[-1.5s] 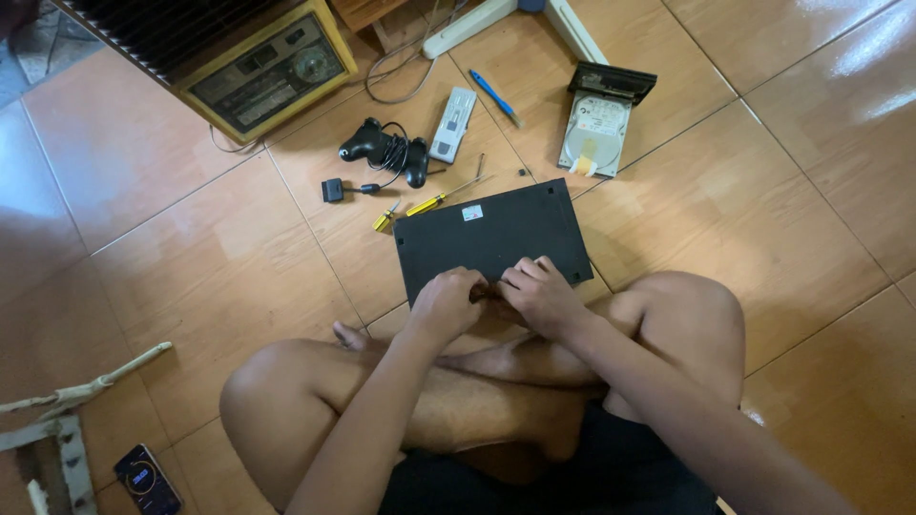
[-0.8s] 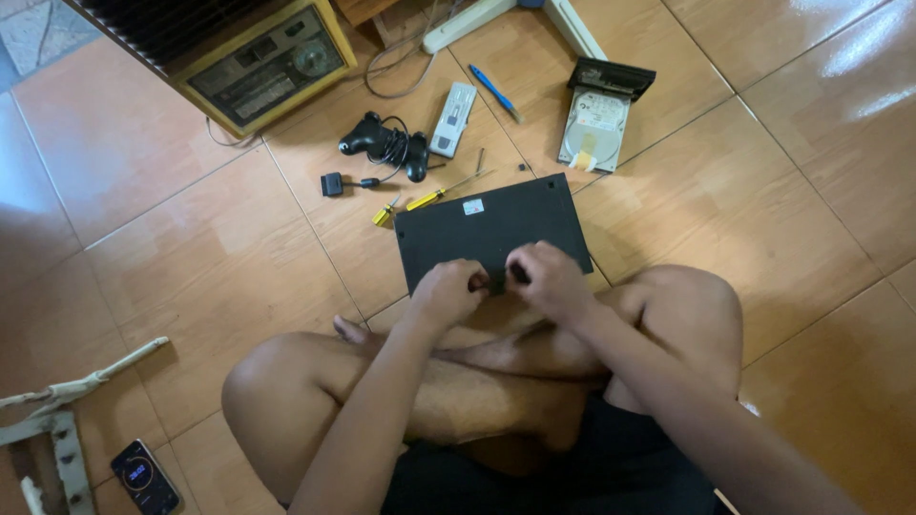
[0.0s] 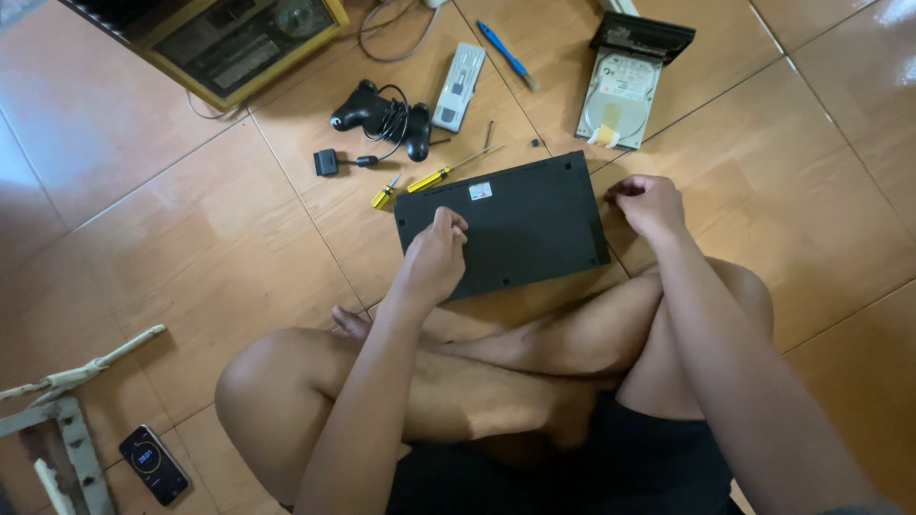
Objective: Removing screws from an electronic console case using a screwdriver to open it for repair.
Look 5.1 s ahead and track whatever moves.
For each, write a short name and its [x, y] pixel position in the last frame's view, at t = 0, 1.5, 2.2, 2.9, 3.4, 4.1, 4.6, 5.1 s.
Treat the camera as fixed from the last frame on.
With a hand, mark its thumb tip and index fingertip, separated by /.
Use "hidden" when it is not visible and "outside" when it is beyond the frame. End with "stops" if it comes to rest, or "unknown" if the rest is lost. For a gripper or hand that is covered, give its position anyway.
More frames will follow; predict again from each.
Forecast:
black game console: [499, 229] [508, 220] [507, 223] [506, 260] stops
small metal pry tool: hidden [471, 190] [470, 203] [469, 216] [478, 217] hidden hidden hidden
left hand: [454, 236]/[463, 232] [460, 195]/[467, 198] [485, 195]/[486, 194] [468, 218]/[467, 218] [469, 215]/[472, 220] [484, 215]/[473, 220] [484, 232]/[481, 230] [463, 234]/[465, 231]
right hand: [613, 196]/[612, 189] [500, 203]/[492, 180] [497, 208]/[509, 169] [493, 244]/[498, 216] [495, 239]/[496, 215] [494, 245]/[495, 220] [489, 250]/[499, 217] [493, 250]/[491, 227]

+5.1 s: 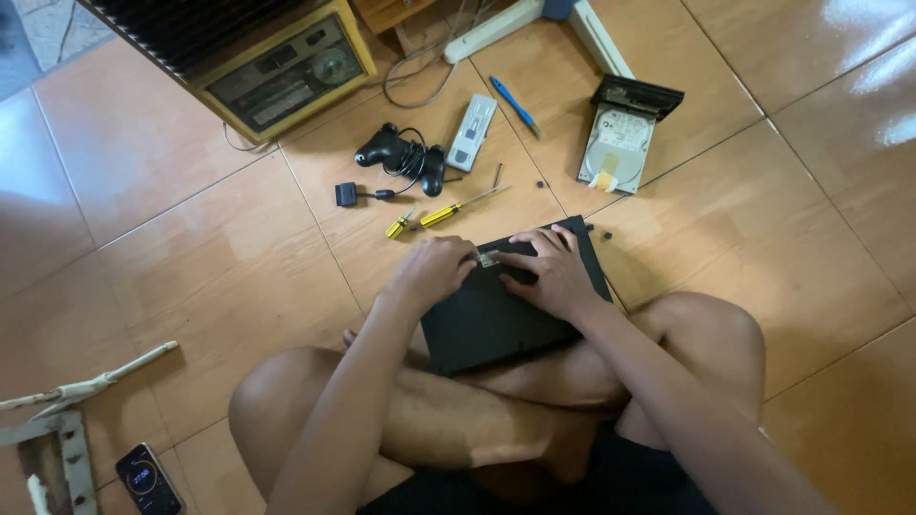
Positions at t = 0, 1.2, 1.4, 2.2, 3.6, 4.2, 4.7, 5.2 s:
left hand: [472, 264]/[474, 261] [485, 259]/[479, 261] [485, 252]/[487, 255] [473, 251]/[475, 249] [494, 261]/[490, 254] [476, 271]/[477, 270] [475, 257]/[474, 258] [469, 251]/[472, 255]

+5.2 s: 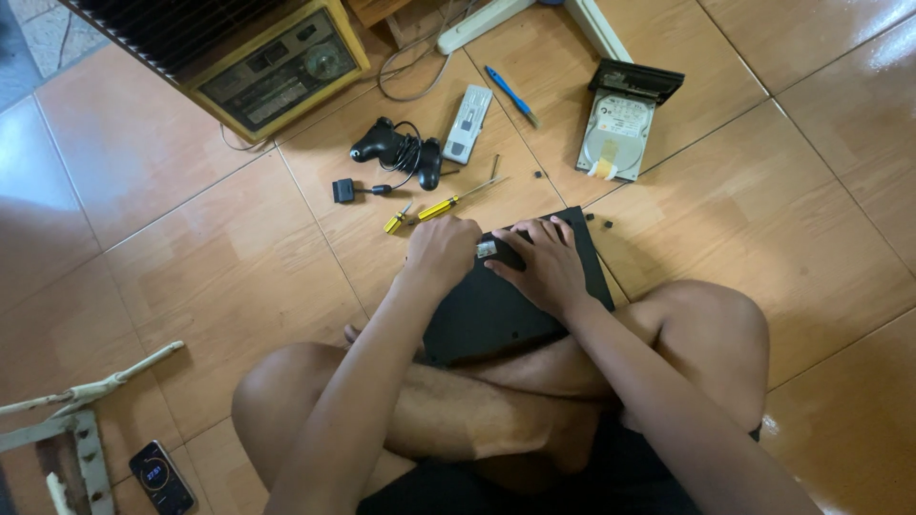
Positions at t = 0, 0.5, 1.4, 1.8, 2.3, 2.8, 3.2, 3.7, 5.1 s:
black game console: [510, 286] [511, 287] [510, 287] [509, 275] [501, 264] [499, 258] [501, 256] [501, 256] [504, 265]
left hand: [466, 245]/[469, 248] [468, 233]/[471, 241] [473, 248]/[471, 251] [474, 235]/[478, 228] [466, 233]/[470, 236] [472, 232]/[469, 228] [479, 225]/[478, 217] [482, 225]/[481, 227] [490, 229]/[495, 210]
right hand: [492, 266]/[496, 235] [492, 265]/[498, 234] [492, 262]/[497, 231] [492, 250]/[502, 222] [482, 237]/[495, 213] [483, 237]/[496, 212] [490, 238]/[501, 207] [493, 238]/[495, 212] [505, 231]/[505, 230]

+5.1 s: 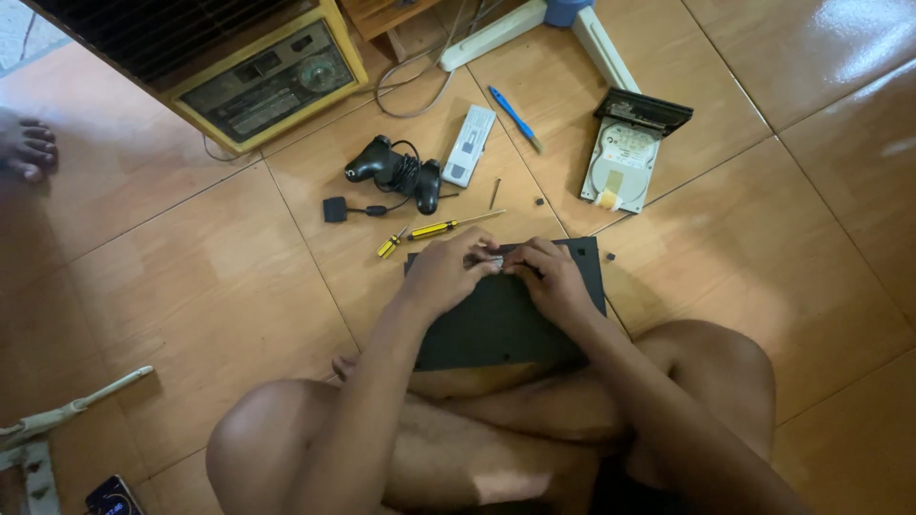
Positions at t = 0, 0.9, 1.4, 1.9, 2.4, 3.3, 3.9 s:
left hand: [493, 268]/[499, 248] [473, 266]/[480, 266] [473, 266]/[477, 266] [487, 267]/[490, 268] [483, 266]/[481, 265] [467, 261]/[469, 251] [448, 236]/[453, 229]
right hand: [507, 267]/[507, 266] [498, 276]/[501, 253] [495, 277]/[500, 253] [499, 278]/[500, 257] [488, 277]/[497, 255] [486, 267]/[494, 258] [571, 227]/[568, 220]

